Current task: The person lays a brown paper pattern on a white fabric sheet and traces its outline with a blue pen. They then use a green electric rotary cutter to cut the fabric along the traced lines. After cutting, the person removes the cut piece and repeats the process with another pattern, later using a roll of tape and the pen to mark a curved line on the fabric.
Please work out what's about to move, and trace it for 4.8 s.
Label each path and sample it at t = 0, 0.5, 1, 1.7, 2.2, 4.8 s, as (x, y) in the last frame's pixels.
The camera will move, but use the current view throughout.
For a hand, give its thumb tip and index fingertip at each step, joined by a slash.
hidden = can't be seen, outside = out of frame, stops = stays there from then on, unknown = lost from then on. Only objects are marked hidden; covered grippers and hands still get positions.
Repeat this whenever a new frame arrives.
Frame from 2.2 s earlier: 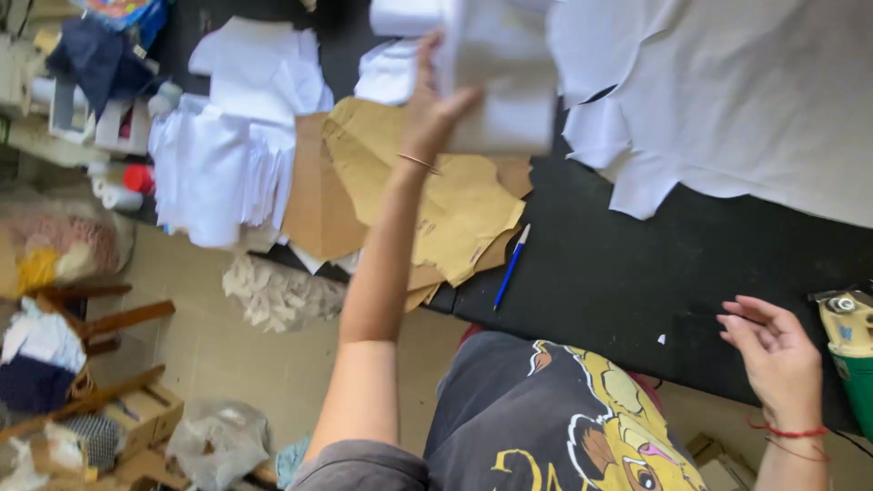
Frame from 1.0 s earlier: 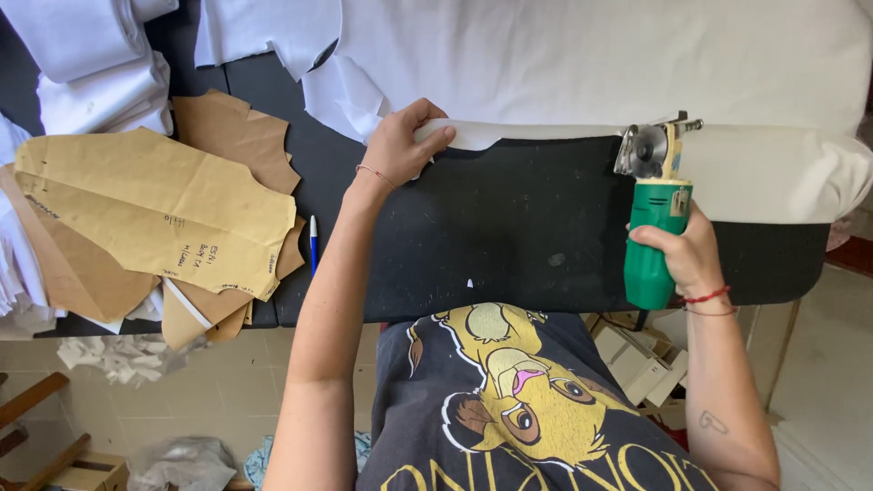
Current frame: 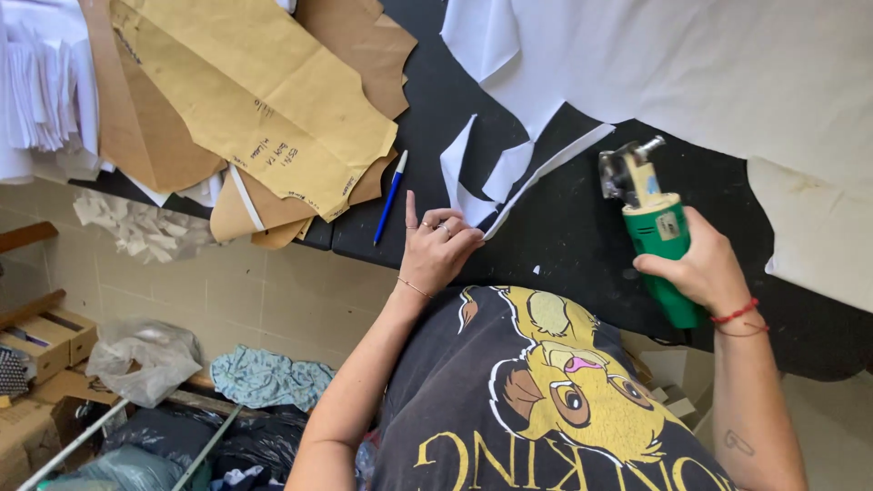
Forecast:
green electric rotary cutter: (657, 235) (589, 189) (570, 210) (605, 279) (633, 296) (633, 296)
large white fabric sheet: (696, 82) (696, 82) (696, 82) (696, 82) (696, 82) (686, 177)
white fabric scrap strip: (502, 180) (486, 208) (210, 310) hidden hidden hidden
left hand: (483, 232)/(475, 238) (477, 272)/(459, 271) (123, 320)/(150, 323) (182, 179)/(179, 169) (483, 84)/(441, 26) (414, 221)/(400, 211)
right hand: (637, 263)/(660, 231) (578, 215)/(593, 172) (552, 239)/(578, 203) (577, 306)/(625, 295) (711, 305)/(719, 298) unknown

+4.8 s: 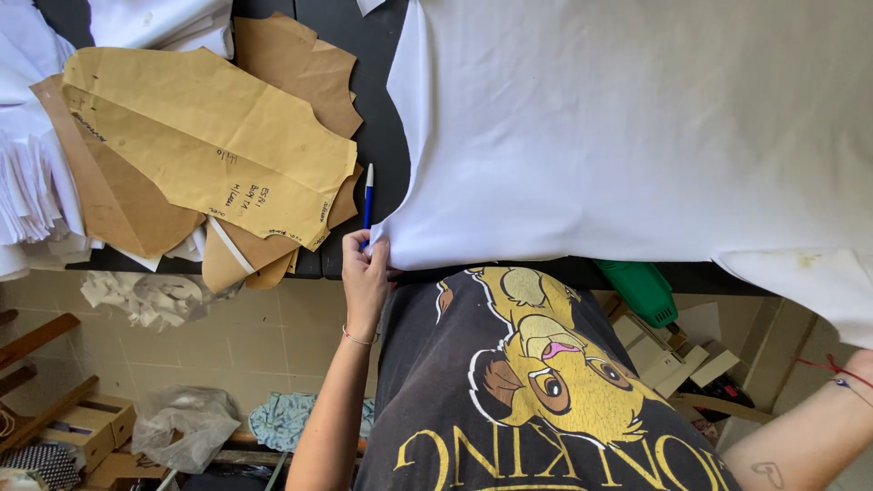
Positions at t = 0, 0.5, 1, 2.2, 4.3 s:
blue pen: (368, 198) (368, 198) (368, 198) (354, 244) (477, 268)
large white fabric sheet: (628, 136) (630, 63) (612, 81) (408, 128) (408, 128)
large yellow paper pattern: (211, 140) (211, 140) (211, 140) (211, 140) (213, 163)
left hand: (384, 240)/(371, 233) (371, 106)/(376, 88) (421, 97)/(380, 55) (320, 234)/(293, 207) (291, 204)/(255, 180)

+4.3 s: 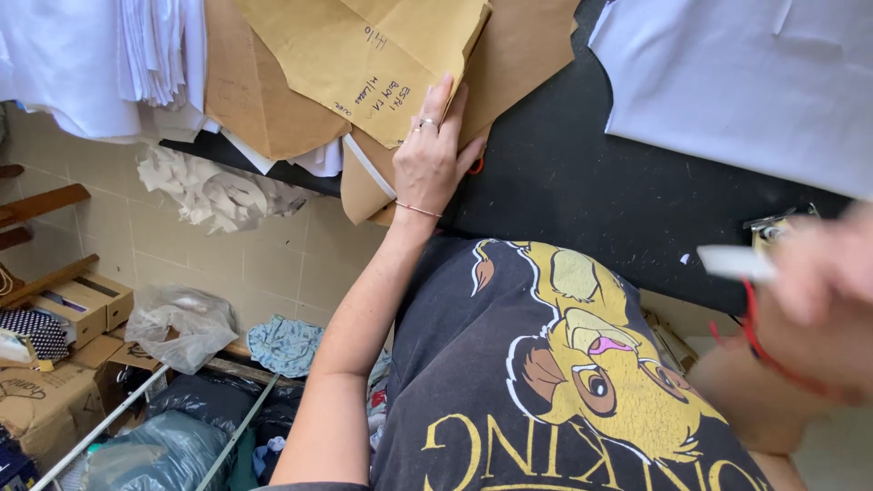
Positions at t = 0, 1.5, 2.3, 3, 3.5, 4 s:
blue pen: (743, 263) (528, 108) (792, 149) outside outside outside
narrow brown paper pattern: hidden (375, 30) outside outside outside (822, 111)
large yellow paper pattern: (375, 55) (251, 15) (367, 34) stops
wide brown paper pattern: (518, 61) (446, 79) (496, 49) (552, 15) stops
left hand: (477, 128)/(461, 89) (354, 92)/(351, 80) (591, 108)/(594, 92) (704, 115)/(670, 92) (654, 84)/(649, 49) (685, 67)/(672, 42)
right hand: (861, 175)/(812, 144) (484, 102)/(486, 87) (714, 159)/(712, 107) outside outside outside

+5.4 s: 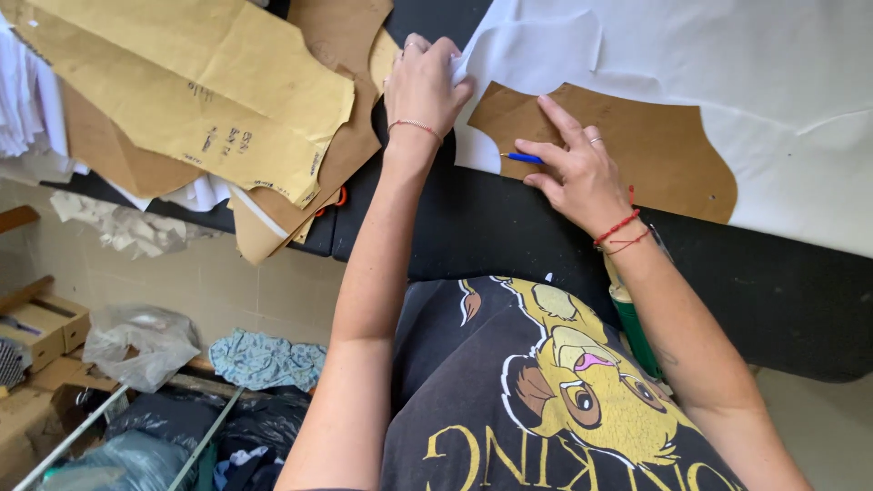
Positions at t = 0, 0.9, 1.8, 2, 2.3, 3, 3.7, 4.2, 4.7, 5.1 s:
blue pen: (525, 158) (527, 177) (532, 153) (517, 157) (531, 158) (544, 75) (552, 65) (588, 98) (646, 90) (790, 130)
large white fabric sheet: (696, 82) (670, 86) (670, 90) (699, 78) stops
left hand: (465, 81)/(455, 64) (484, 170)/(508, 152) (456, 94)/(467, 64) (467, 121)/(468, 38) (434, 79)/(444, 38) (534, 161)/(550, 133) (545, 154)/(549, 130) (547, 154)/(554, 127) (547, 158)/(556, 132) (552, 157)/(564, 129)
right hand: (532, 178)/(521, 146) (545, 156)/(527, 130) (554, 161)/(540, 121) (542, 160)/(524, 148) (553, 162)/(532, 143) (504, 86)/(500, 91) (519, 74)/(519, 72) (552, 93)/(549, 92) (606, 82)/(604, 85) (738, 111)/(738, 108)

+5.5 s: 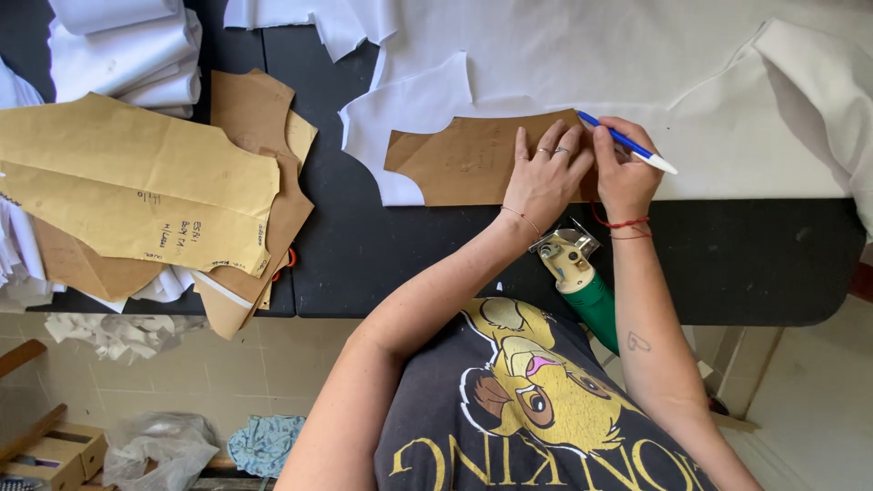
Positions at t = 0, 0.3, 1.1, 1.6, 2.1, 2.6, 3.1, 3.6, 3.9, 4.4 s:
green electric rotary cutter: (582, 286) (582, 286) (582, 286) (582, 286) (582, 286) (589, 294) (680, 312) (677, 278) (686, 256) (698, 207)
blue pen: (626, 142) (665, 193) (439, 171) (453, 214) (708, 241) (678, 269) stops
narrow brown paper pattern: (494, 160) (494, 160) (494, 160) (494, 160) (525, 170) (414, 235) (415, 282) stops
left hand: (576, 169)/(586, 153) (580, 174)/(600, 157) (386, 160)/(404, 159) (369, 162)/(402, 155) (416, 169)/(408, 158) (296, 272)/(298, 267) (468, 245)/(482, 237) (603, 219)/(625, 199) stops
right hand: (601, 127)/(605, 121) (641, 170)/(643, 166) (416, 177)/(411, 171) (430, 210)/(421, 209) (671, 259)/(679, 260) (573, 313)/(609, 272) (647, 317)/(671, 288) (635, 275)/(674, 255) (643, 263)/(681, 238) (681, 227)/(704, 196)

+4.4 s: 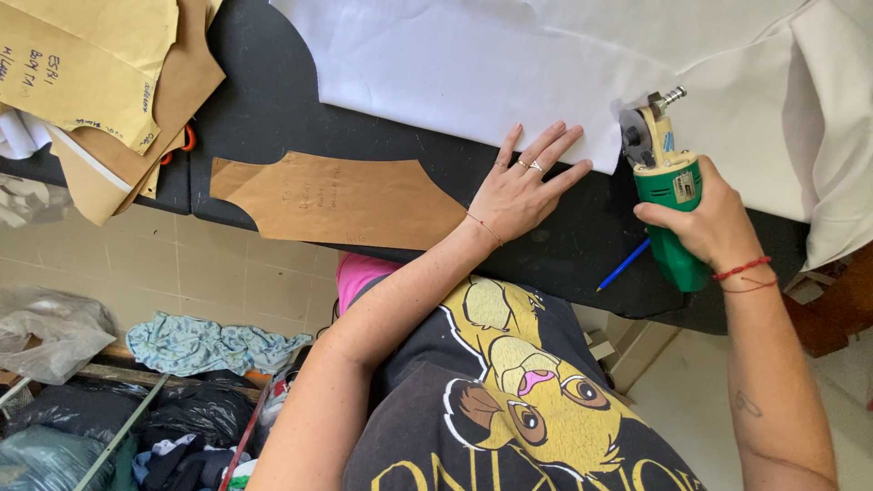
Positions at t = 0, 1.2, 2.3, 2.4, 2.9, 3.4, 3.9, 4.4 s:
green electric rotary cutter: (667, 191) (626, 72) (432, 27) (409, 20) outside outside (297, 27) outside
left hand: (561, 175)/(587, 163) (455, 105)/(485, 95) (453, 103)/(471, 103) (453, 103)/(470, 101) (291, 69)/(293, 45) (289, 74)/(289, 47) (285, 72)/(286, 45) (270, 65)/(278, 34)
right hand: (639, 211)/(673, 183) (669, 106)/(683, 41) (540, 58)/outside (519, 50)/outside outside (503, 29)/outside (447, 54)/outside (418, 58)/(437, 3)

